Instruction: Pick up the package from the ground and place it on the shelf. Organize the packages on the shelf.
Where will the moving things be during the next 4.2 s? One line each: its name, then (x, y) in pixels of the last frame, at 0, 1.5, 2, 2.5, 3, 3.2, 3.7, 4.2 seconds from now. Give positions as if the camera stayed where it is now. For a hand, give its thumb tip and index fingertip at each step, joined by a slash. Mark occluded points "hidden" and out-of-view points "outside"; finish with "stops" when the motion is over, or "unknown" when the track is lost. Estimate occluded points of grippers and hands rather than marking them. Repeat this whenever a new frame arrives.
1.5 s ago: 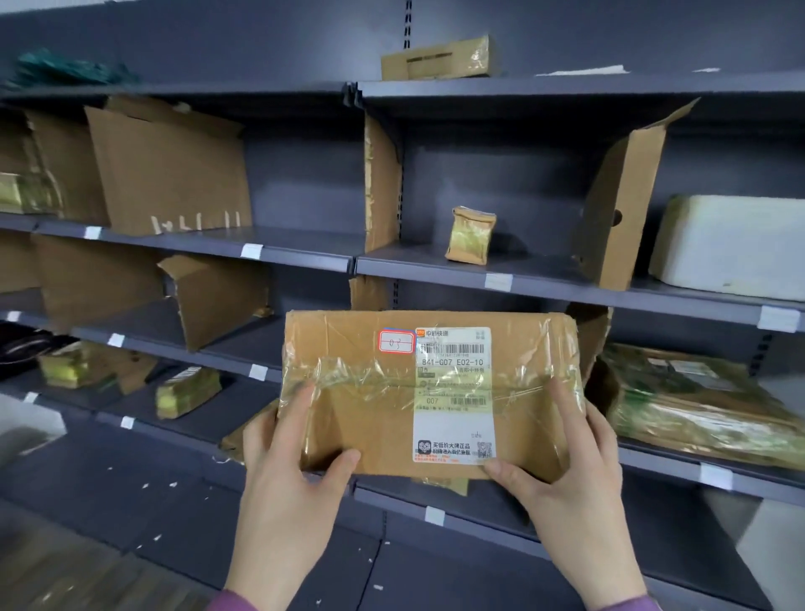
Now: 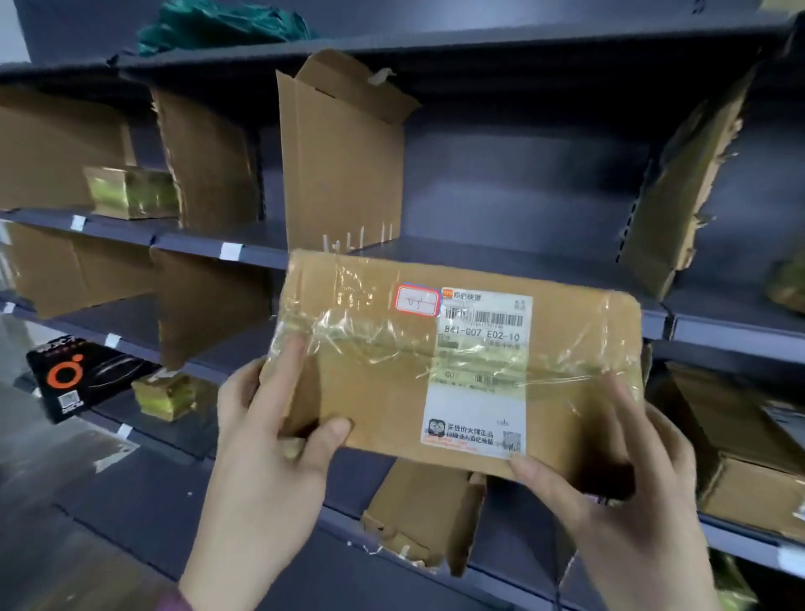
large brown cardboard box with clear tape: (459, 365) (517, 223) (509, 223) (507, 219) (497, 220) stops
left hand: (343, 418)/(312, 326) (464, 230)/(455, 165) (468, 257)/(489, 205) (473, 250)/(479, 212) (427, 293)/(425, 249) (399, 351)/(390, 304) (266, 473)/(250, 397) outside
right hand: (496, 506)/(596, 377) (541, 277)/(573, 204) (548, 266)/(535, 236) (527, 263)/(531, 239) (478, 307)/(508, 264) (450, 361)/(487, 317) (312, 482)/(363, 399) outside/(91, 389)

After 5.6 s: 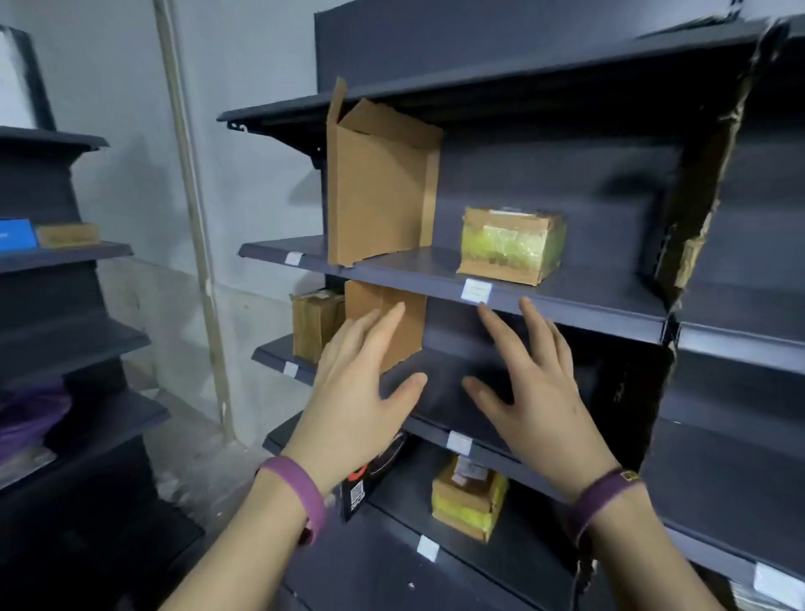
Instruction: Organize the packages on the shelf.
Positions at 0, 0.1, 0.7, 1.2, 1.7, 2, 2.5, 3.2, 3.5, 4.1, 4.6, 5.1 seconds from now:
small cardboard box with yellow tape and shipping label: (511, 246) (511, 246) (524, 250) (529, 249) (517, 245) (517, 245) (517, 245) hidden hidden hidden hidden hidden
left hand: (422, 371)/(402, 295) (437, 336)/(420, 266) (472, 249)/(466, 201) (474, 259)/(475, 201) (488, 244)/(486, 203) (575, 272)/(578, 218) outside unknown
right hand: (465, 381)/(483, 302) (493, 352)/(512, 282) (529, 270)/(555, 215) (533, 273)/(550, 207) (526, 264)/(553, 205) (587, 291)/(618, 222) outside unknown

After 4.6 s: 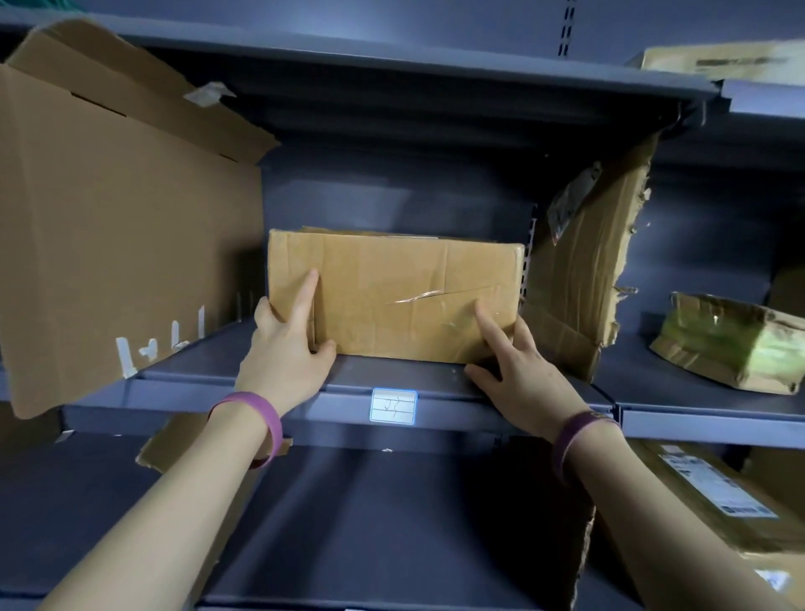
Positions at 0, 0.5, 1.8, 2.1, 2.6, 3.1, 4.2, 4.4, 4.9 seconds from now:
tiny parcel wrapped in yellow tape: (733, 343) (733, 343) (778, 349) (746, 341) (735, 333) (746, 336) stops
left hand: (330, 336)/(312, 264) (348, 338)/(327, 270) outside (793, 374)/outside (775, 367)/(772, 293) outside outside outside outside
right hand: (468, 365)/(479, 297) (473, 377)/(487, 307) outside outside (795, 368)/(799, 300) outside outside outside outside

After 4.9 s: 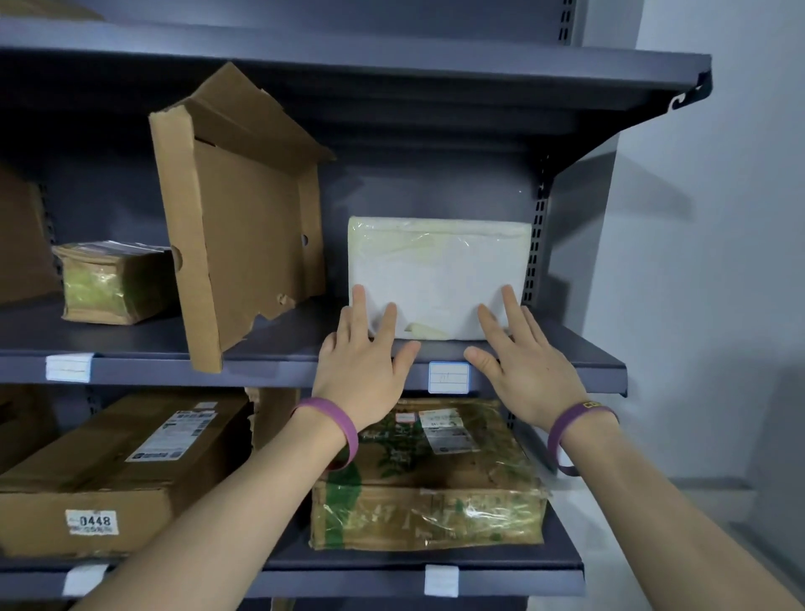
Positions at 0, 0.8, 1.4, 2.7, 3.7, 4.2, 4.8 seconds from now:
flat taped box with green print: (430, 479) (427, 473) (427, 465) (448, 469) stops
cardboard box labeled 0448: (119, 476) (119, 476) (119, 476) (119, 476) (100, 470) (95, 472) (92, 474)
left hand: (412, 341)/(392, 297) (396, 523)/(395, 461) (372, 540)/(390, 470) outside/(121, 553) (7, 575)/(29, 491) outside/(35, 553) outside/(37, 553)
right hand: (470, 346)/(481, 301) (462, 534)/(464, 474) (470, 545)/(477, 482) outside/(171, 594) outside/(130, 522) outside/(121, 585) outside/(126, 586)

